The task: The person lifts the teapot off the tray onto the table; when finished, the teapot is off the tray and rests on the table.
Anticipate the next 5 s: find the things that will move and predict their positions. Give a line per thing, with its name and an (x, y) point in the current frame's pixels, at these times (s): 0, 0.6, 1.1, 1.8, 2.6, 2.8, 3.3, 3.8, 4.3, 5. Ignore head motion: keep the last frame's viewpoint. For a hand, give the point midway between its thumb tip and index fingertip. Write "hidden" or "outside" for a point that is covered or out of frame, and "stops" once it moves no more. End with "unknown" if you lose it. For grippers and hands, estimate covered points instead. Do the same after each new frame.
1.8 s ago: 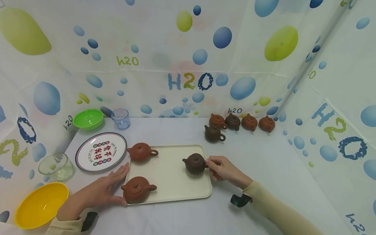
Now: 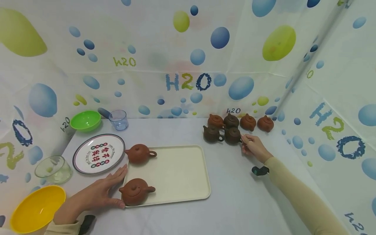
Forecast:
red clay teapot with ringed lid: (135, 192) (135, 192) (135, 192) (135, 192) (136, 192) (146, 188) (174, 182) (212, 171) (248, 163) (257, 140)
right hand: (236, 139) (239, 135) (212, 143) (152, 177) (147, 193) (155, 189) (183, 182) (220, 175) (255, 170) (260, 144)

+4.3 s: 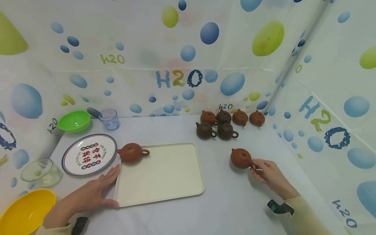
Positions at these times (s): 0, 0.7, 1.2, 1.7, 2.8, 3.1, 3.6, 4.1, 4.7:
red clay teapot with ringed lid: (241, 158) (249, 135) (246, 134) stops
smooth red clay teapot: (131, 153) (131, 153) (131, 153) (131, 153) (131, 153) (131, 153) (135, 155) (164, 155) (203, 152)
right hand: (247, 165) (253, 139) (249, 138) (249, 135) (152, 146) (138, 154) (145, 157) (174, 157) (211, 157)

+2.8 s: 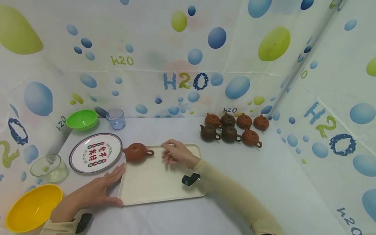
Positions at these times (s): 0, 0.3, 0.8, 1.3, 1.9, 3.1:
smooth red clay teapot: (136, 153) (136, 153) (140, 154) (169, 155) (208, 154) (280, 147)
right hand: (157, 146) (143, 153) (150, 157) (179, 158) (215, 159) (282, 155)

